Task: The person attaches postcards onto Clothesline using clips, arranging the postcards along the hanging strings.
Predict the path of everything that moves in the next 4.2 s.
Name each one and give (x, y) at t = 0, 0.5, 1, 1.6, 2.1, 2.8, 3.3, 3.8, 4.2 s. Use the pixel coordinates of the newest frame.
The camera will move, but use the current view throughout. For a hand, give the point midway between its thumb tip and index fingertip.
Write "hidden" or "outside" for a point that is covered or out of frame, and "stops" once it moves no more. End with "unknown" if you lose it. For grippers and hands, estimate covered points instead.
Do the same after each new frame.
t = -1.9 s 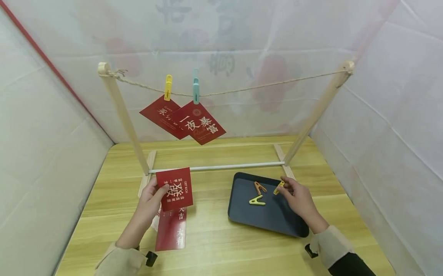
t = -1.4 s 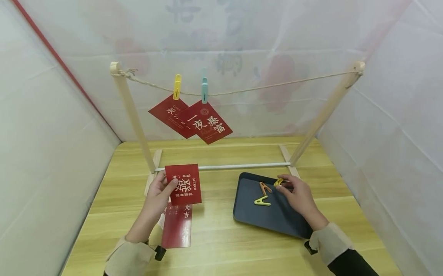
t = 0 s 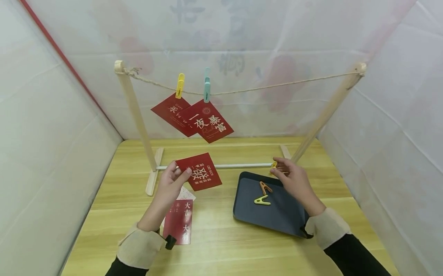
red postcard with large 發 character: (199, 172) (204, 169) (206, 165) (205, 163) (213, 158) (216, 149) (222, 143) (228, 135) (230, 132)
yellow clothespin: (274, 166) (273, 162) (267, 154) (259, 146) (255, 132) (248, 115) (246, 105) (247, 91) (245, 86)
left hand: (191, 168) (196, 164) (196, 159) (196, 158) (203, 155) (207, 143) (213, 139) (217, 131) (218, 128)
right hand: (276, 165) (274, 161) (269, 150) (261, 143) (258, 127) (250, 109) (249, 96) (251, 82) (250, 76)

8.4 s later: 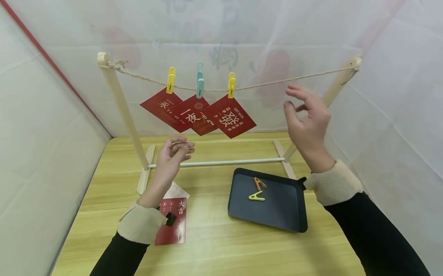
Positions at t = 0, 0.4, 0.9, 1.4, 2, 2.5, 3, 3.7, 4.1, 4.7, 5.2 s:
red postcard with 大吉大利 text: (174, 222) (174, 222) (174, 222) (174, 219) (176, 218) (176, 216) (175, 217) (177, 212) (177, 206) (186, 189) (201, 179)
orange clothespin: (259, 182) (259, 182) (259, 182) (259, 182) (253, 187) (255, 192) (257, 194) (262, 198) (263, 194) (270, 189) (276, 172)
left hand: (188, 143) (161, 175) (170, 198) (178, 213) (179, 215) (176, 208) (175, 209) (176, 200) (169, 191) (175, 173) (190, 164)
right hand: (292, 94) (289, 140) (268, 175) (260, 195) (259, 196) (261, 192) (264, 191) (268, 193) (269, 190) (276, 183) (278, 172)

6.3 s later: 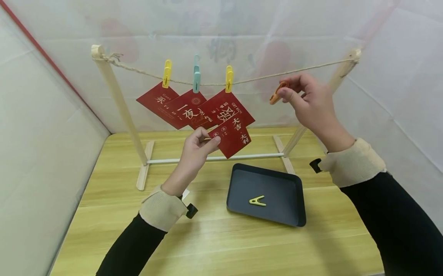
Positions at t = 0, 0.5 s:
red postcard with 大吉大利 text: (230, 137) (245, 123)
orange clothespin: (278, 94) (278, 70)
left hand: (218, 140) (230, 126)
right hand: (284, 86) (287, 56)

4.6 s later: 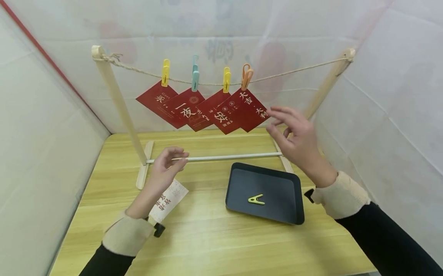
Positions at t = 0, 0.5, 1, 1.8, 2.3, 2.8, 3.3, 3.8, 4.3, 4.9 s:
white postcard with red characters: (167, 200) (167, 200) (168, 199) (174, 206) (182, 195) (177, 177) (195, 191) (195, 185) (194, 169) (203, 166)
lime-yellow clothespin: (256, 200) (256, 200) (256, 200) (256, 199) (252, 193) (253, 191) (251, 190) (252, 191) (255, 187) (256, 181)
left hand: (185, 156) (163, 187) (167, 202) (166, 204) (174, 193) (174, 185) (184, 184) (188, 184) (182, 170) (191, 170)
right hand: (271, 120) (261, 172) (259, 201) (260, 204) (255, 196) (254, 195) (252, 194) (254, 193) (256, 187) (258, 178)

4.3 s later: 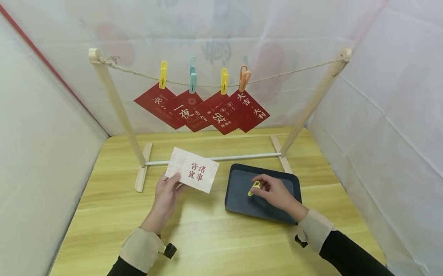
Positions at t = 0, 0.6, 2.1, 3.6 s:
white postcard with red characters: (192, 170) (201, 167) (248, 135) (266, 117)
lime-yellow clothespin: (253, 189) (254, 182) (282, 93) (274, 64)
left hand: (180, 171) (189, 171) (236, 147) (261, 129)
right hand: (254, 189) (257, 179) (283, 89) (275, 52)

